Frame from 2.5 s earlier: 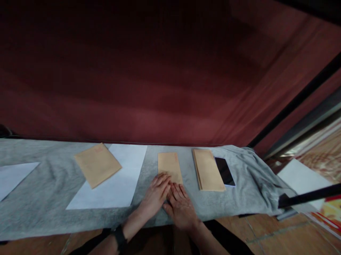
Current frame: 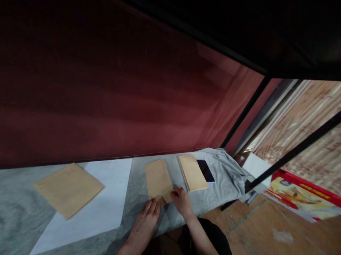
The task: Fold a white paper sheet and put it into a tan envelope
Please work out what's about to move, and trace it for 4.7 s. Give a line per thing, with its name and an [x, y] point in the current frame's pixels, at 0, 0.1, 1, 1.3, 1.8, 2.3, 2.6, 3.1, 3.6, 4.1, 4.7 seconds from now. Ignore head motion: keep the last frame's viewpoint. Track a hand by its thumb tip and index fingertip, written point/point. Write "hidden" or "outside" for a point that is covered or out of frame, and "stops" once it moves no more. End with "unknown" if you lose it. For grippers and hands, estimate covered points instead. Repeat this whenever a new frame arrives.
tan envelope: [159, 180] [158, 179] [195, 171] [192, 171] [192, 172] [192, 172] [192, 172] [192, 172] [192, 169] [192, 170] [163, 182]
white paper sheet: [96, 203] [96, 203] [96, 203] [96, 203] [99, 197] [98, 198] [119, 195] [123, 192] stops
left hand: [149, 215]/[160, 204] [151, 212]/[161, 201] [120, 208]/[113, 199] [121, 207]/[115, 200] [120, 212]/[117, 204] [118, 205]/[122, 200] [141, 204]/[145, 195] [145, 200]/[141, 187] [145, 198]/[141, 186] [152, 196]/[149, 186] [162, 187]/[164, 189]
right hand: [173, 193]/[172, 197] [171, 195]/[170, 196] [204, 183]/[207, 182] [203, 183]/[206, 180] [187, 186]/[186, 182] [149, 199]/[147, 198] [150, 190]/[145, 194] [148, 192]/[148, 188] [189, 177]/[195, 170] [190, 180]/[193, 177] [159, 208]/[159, 190]

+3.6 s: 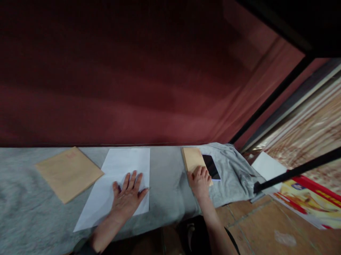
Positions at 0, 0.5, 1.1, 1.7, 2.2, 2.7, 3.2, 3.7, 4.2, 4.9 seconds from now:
tan envelope: [196, 164] [196, 164] [163, 175] [166, 175] stops
left hand: [144, 189]/[141, 176] [151, 188]/[149, 177] [162, 180]/[164, 181] [162, 185]/[161, 173] [163, 202]/[169, 194] [163, 207]/[169, 194] [167, 221]/[177, 200] [170, 224]/[175, 202] [164, 220]/[174, 203] [172, 190]/[175, 178]
right hand: [192, 172]/[199, 166] [193, 175]/[197, 172] [157, 201]/[159, 183] [168, 182]/[166, 172] [170, 180]/[166, 173] [166, 183]/[162, 176] [164, 161]/[165, 153] [166, 183]/[165, 171] [170, 206]/[170, 189] [171, 216]/[170, 201]

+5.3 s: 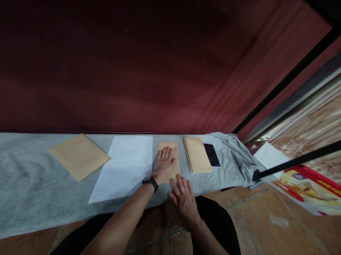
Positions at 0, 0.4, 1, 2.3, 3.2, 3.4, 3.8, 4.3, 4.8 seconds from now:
tan envelope: [169, 161] [168, 161] [168, 161] [169, 159] [198, 154] stops
white paper sheet: [127, 165] [127, 165] [127, 165] [127, 165] [127, 165] [127, 165] [125, 166] [125, 166] [138, 169]
left hand: [174, 159]/[172, 150] [166, 177]/[166, 164] [175, 204]/[175, 182] [159, 185]/[165, 183] [156, 177]/[158, 180] [151, 178]/[154, 176] [148, 192]/[149, 174] [138, 193]/[147, 182] [154, 188]/[162, 182]
right hand: [171, 195]/[171, 181] [172, 194]/[177, 179] [175, 191]/[174, 179] [175, 176]/[174, 180] [204, 166]/[208, 171] [204, 166]/[205, 171] [204, 166]/[203, 171] [183, 168]/[183, 171] [170, 167]/[169, 166]

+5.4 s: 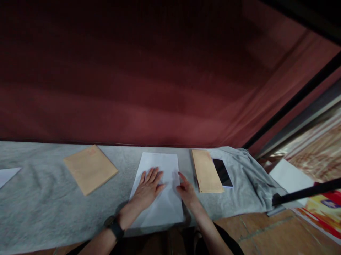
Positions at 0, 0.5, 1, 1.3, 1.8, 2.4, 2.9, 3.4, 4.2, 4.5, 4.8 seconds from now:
white paper sheet: [158, 184] [156, 185] [155, 189] [156, 188] [156, 190] [158, 182] [159, 173] [157, 184] [158, 172] stops
left hand: [163, 185]/[162, 173] [148, 181]/[149, 174] [160, 185]/[164, 178] [153, 180]/[158, 172] [161, 177]/[166, 171] [137, 196]/[144, 186] [143, 179]/[144, 182] [136, 198]/[142, 195] [139, 178]/[139, 168] [137, 182]/[139, 174] [158, 178]/[161, 166]
right hand: [177, 187]/[177, 174] [182, 190]/[173, 179] [176, 205]/[167, 189] [183, 200]/[169, 190] [184, 201]/[169, 191] [175, 197]/[171, 188] [177, 183]/[174, 182] unknown

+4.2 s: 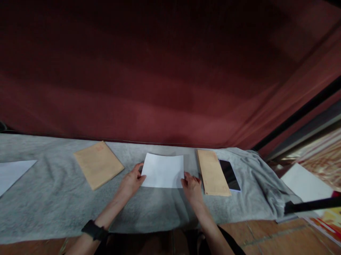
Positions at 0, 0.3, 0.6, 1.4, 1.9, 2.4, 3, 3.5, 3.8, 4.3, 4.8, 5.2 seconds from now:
white paper sheet: [163, 171] [164, 174] [163, 174] [165, 174] [163, 174] [164, 174] [163, 175] [175, 170] [174, 166] [166, 175] stops
left hand: [144, 176]/[144, 166] [142, 179]/[144, 172] [163, 177]/[166, 165] [157, 171]/[153, 160] [162, 178]/[165, 165] [158, 179]/[155, 167] [148, 176]/[145, 168] [152, 165]/[154, 160] [165, 174]/[163, 166] unknown
right hand: [184, 180]/[183, 175] [187, 183]/[185, 173] [168, 174]/[167, 166] [176, 171]/[181, 162] [167, 175]/[169, 164] [170, 180]/[175, 168] [175, 182]/[179, 170] [172, 174]/[169, 167] [190, 167]/[185, 163] [188, 183]/[187, 173] [172, 174]/[169, 168] [169, 172]/[170, 164]

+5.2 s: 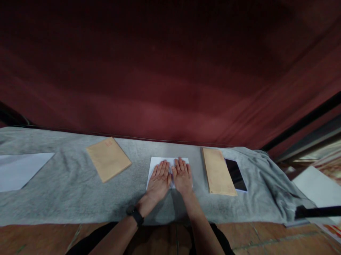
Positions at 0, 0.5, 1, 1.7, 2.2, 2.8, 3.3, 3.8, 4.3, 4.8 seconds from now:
left hand: [168, 176]/[169, 165] [165, 176]/[161, 164] [168, 176]/[165, 165] [168, 173]/[171, 164] [164, 172]/[161, 161] [172, 182]/[175, 168] [170, 182]/[165, 169] [166, 179]/[161, 166] [169, 176]/[173, 165] [166, 172]/[162, 162]
right hand: [174, 169]/[175, 161] [191, 172]/[192, 169] [192, 180]/[190, 183] [171, 168]/[171, 161] [176, 170]/[180, 161] [174, 176]/[175, 165] [178, 179]/[183, 167] [185, 176]/[190, 168] [172, 169]/[172, 161] [176, 171]/[179, 161]

